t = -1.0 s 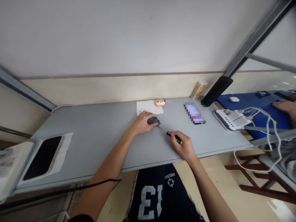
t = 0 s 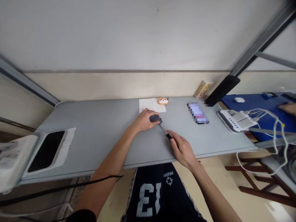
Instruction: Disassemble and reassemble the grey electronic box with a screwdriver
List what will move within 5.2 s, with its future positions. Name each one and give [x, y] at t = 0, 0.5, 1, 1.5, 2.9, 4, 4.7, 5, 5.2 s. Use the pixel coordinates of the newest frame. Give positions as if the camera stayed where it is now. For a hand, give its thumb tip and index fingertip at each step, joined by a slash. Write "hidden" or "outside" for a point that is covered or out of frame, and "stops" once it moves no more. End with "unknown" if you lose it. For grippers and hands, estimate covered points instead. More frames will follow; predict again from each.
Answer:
black and yellow screwdriver: [170, 138] [171, 140] [173, 142] [174, 141] [182, 136] [169, 107] [168, 109] [169, 109] [164, 115]
grey box cover: [155, 118] [155, 118] [155, 118] [155, 119] [153, 122] [147, 124] stops
grey box base: [156, 121] [156, 122] [156, 121] [156, 122] [154, 126] [146, 131] stops
left hand: [159, 122]/[160, 116] [160, 123]/[160, 117] [159, 123]/[160, 117] [160, 123]/[161, 117] [143, 108]/[145, 108] [145, 116]/[153, 113] [149, 114]/[154, 115] stops
right hand: [171, 141]/[166, 132] [170, 143]/[167, 135] [169, 144]/[167, 137] [174, 144]/[169, 137] [180, 137]/[182, 132] [171, 99]/[169, 106] [171, 101]/[170, 107] [172, 102]/[170, 108] [164, 106]/[164, 113]

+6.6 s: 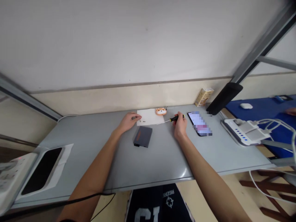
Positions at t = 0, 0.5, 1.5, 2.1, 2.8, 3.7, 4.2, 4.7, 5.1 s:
black and yellow screwdriver: [175, 118] [176, 118] [160, 131] [175, 123] [162, 125] stops
grey box cover: [143, 136] [145, 136] [151, 135] [166, 133] [177, 133] stops
grey box base: [141, 145] [145, 142] [144, 138] stops
left hand: [141, 118]/[142, 118] [146, 133]/[142, 126] [150, 146]/[149, 128] [147, 141]/[148, 129] [145, 135]/[144, 130] unknown
right hand: [179, 112]/[177, 116] [181, 111]/[178, 116] [155, 128]/[157, 131] [174, 116]/[175, 122] [159, 122]/[160, 125] [160, 122]/[161, 125] [161, 121]/[161, 125] stops

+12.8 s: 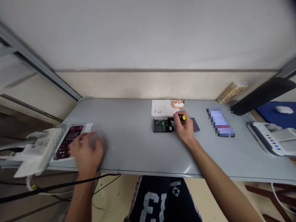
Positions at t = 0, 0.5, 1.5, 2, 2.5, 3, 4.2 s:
left hand: [99, 138]/[96, 133] [67, 157]/[58, 154] [76, 146]/[70, 140] [148, 132]/[151, 125] [153, 128]/[156, 122] [78, 142]/[73, 138] [156, 131]/[158, 127]

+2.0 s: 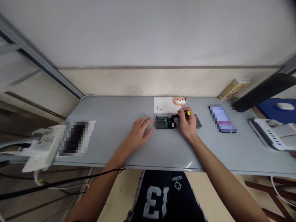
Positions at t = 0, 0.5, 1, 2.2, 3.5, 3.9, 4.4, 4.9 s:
left hand: [151, 128]/[153, 122] [155, 124]/[159, 119] [82, 138]/[78, 135] [158, 127]/[160, 124] [129, 128]/[131, 121] [161, 122]/[163, 118] stops

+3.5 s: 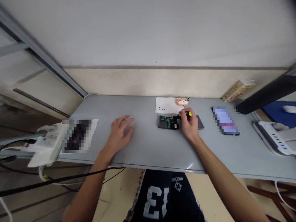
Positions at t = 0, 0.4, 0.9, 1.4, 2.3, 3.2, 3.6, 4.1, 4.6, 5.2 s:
black and yellow screwdriver: [181, 116] [181, 116] [181, 116] [180, 116] [181, 115] [188, 112] [197, 110] [198, 112] [198, 112] [195, 112]
green circuit board: [170, 122] [170, 123] [170, 123] [170, 123] [170, 122] [169, 122] [169, 122] [170, 121] [167, 112] [175, 139]
small black screw: hidden hidden hidden hidden hidden [163, 113] [172, 108] [175, 108] stops
left hand: [131, 127]/[133, 120] [163, 122]/[165, 118] [162, 123]/[164, 119] [163, 123]/[165, 119] [162, 122]/[164, 118] [163, 115]/[164, 115] [171, 107]/[171, 108] [173, 129]/[173, 118] [172, 118]/[169, 109] [177, 147]/[178, 133]
right hand: [182, 111]/[181, 115] [182, 111]/[180, 114] [182, 111]/[180, 115] [180, 112]/[178, 115] [182, 111]/[181, 114] [194, 106]/[189, 110] [205, 103]/[198, 108] [207, 104]/[199, 110] [206, 104]/[200, 109] [199, 105]/[196, 111]

